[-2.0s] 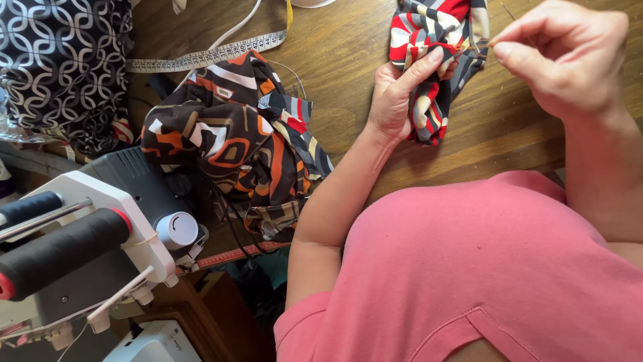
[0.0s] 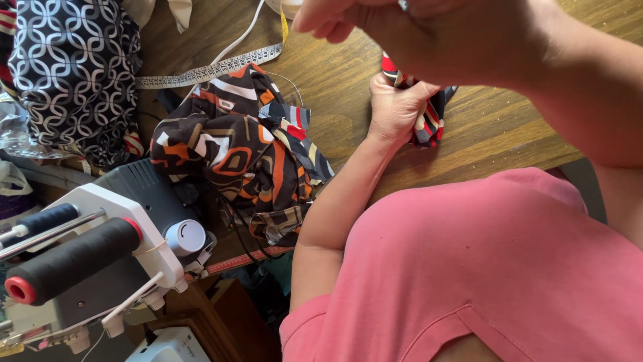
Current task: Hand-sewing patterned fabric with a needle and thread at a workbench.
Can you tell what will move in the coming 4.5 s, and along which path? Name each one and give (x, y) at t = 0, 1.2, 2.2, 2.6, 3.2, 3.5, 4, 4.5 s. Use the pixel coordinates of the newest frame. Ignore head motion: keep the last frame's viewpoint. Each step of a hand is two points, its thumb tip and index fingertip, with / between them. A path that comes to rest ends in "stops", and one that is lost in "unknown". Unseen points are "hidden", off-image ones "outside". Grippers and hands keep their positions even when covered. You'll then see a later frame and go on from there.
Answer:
red, grey and cream patterned fabric: (426, 101) (426, 53) (429, 53) stops
sewing needle with yellow thread: hidden (434, 64) (573, 59) (528, 61) (460, 64) stops
left hand: (445, 76)/(431, 69) (421, 69)/(434, 78) (429, 55)/(432, 50) (433, 58)/(434, 59) (433, 57)/(438, 53) (433, 59)/(438, 54) (434, 60)/(440, 55) (434, 62)/(439, 60)
right hand: (352, 0)/(307, 26) (442, 64)/(450, 63) (623, 55)/(575, 45) unknown

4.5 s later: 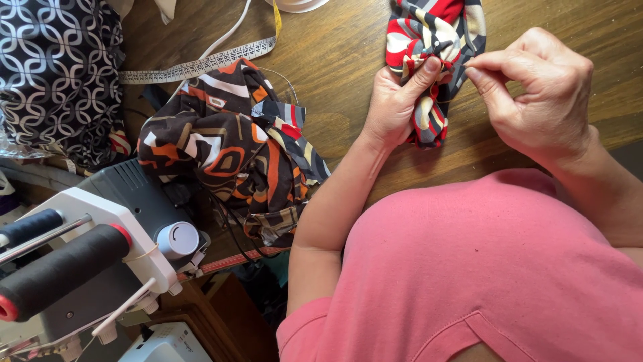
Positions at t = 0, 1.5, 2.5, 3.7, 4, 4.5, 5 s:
sewing needle with yellow thread: (463, 65) (463, 68) (441, 71) (607, 149) (468, 67) stops
left hand: (436, 62)/(441, 59) (443, 67)/(451, 61) (448, 71)/(447, 70) (443, 60)/(447, 53) stops
right hand: (468, 62)/(472, 63) (465, 65)/(474, 56) (441, 70)/(446, 64) (631, 155)/(610, 127) (470, 70)/(474, 71) (476, 65)/(475, 66) (475, 63)/(473, 65)

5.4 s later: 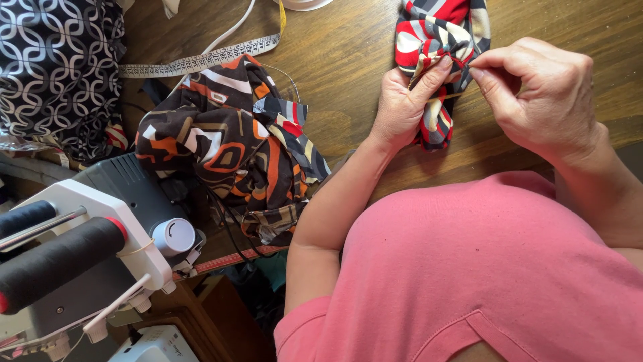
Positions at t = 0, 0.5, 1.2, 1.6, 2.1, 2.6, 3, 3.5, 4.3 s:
sewing needle with yellow thread: (467, 65) (464, 67) (464, 71) (463, 73) (459, 76) (452, 78) (446, 80) (447, 95) (454, 55)
left hand: (450, 65)/(455, 58) (444, 64)/(449, 59) (444, 62)/(449, 51) (444, 61)/(447, 59) (442, 61)/(446, 52) (441, 67)/(444, 58) (440, 71)/(442, 67) (445, 71)/(447, 68) (456, 75)/(458, 71)
right hand: (473, 64)/(476, 67) (472, 66)/(473, 71) (469, 72)/(472, 75) (471, 73)/(473, 76) (466, 76)/(466, 79) (457, 78)/(460, 79) (449, 76)/(456, 76) (451, 94)/(454, 92) (462, 63)/(456, 49)

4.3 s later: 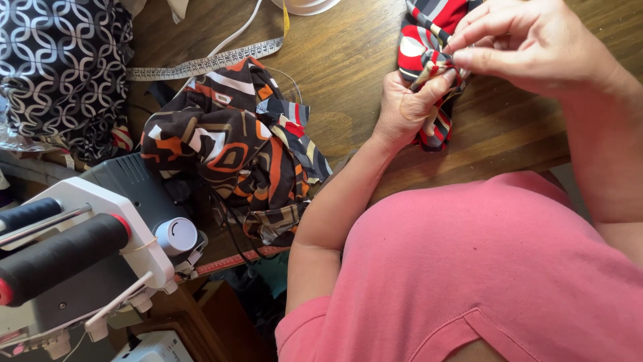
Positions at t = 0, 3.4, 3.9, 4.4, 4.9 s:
red, grey and cream patterned fabric: (432, 56) (451, 61) (461, 64) (457, 67) (451, 76)
sewing needle with yellow thread: (449, 55) hidden hidden hidden (481, 91)
left hand: (452, 75)/(454, 71) (478, 92)/(472, 80) (483, 99)/(467, 99) (466, 85)/(471, 83) (459, 76)/(459, 88)

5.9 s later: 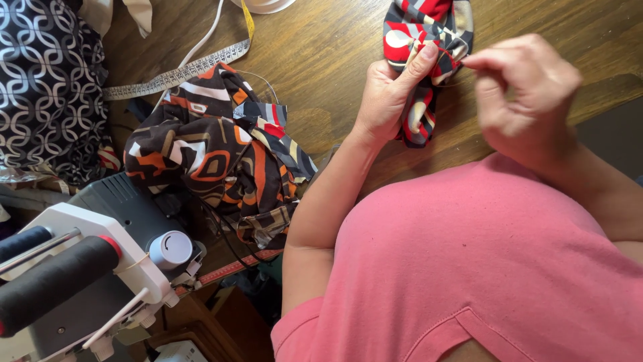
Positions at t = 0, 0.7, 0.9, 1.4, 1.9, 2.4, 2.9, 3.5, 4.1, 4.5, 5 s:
sewing needle with yellow thread: (459, 62) (447, 63) (452, 68) (557, 67) (484, 56) (460, 66) (458, 69) (460, 72) (456, 80) stops
left hand: (434, 48)/(437, 78) (440, 59)/(443, 71) (446, 64)/(449, 69) (437, 53)/(439, 70) (435, 52)/(441, 67) (433, 51)/(438, 75) (434, 51)/(442, 69) (446, 69)/(444, 67) (447, 72)/(445, 69) (444, 71)/(440, 68) (438, 69)/(433, 73)
right hand: (484, 62)/(470, 62) (448, 59)/(463, 60) (456, 65)/(465, 65) (602, 53)/(577, 54) (499, 54)/(494, 56) (474, 67)/(470, 64) (468, 67)/(466, 68) (468, 72)/(470, 74) (457, 80)/(464, 83) (452, 84)/(463, 78) (446, 102)/(467, 73)

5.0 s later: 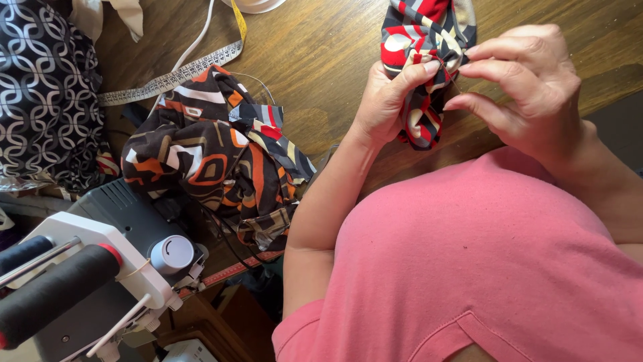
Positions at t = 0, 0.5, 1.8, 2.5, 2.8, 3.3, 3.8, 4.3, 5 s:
sewing needle with yellow thread: (453, 80) (448, 81) hidden hidden hidden (446, 74) (443, 71) (448, 77) (572, 57)
left hand: (435, 66)/(430, 69) (444, 74)/(444, 71) (451, 76)/(456, 71) (449, 86)/(453, 75) (445, 76)/(447, 74) (439, 78)/(438, 86) (432, 73)/(442, 69) (444, 80)/(443, 80) (424, 60)/(425, 90)
right hand: (444, 100)/(465, 69) (435, 99)/(462, 53) unknown

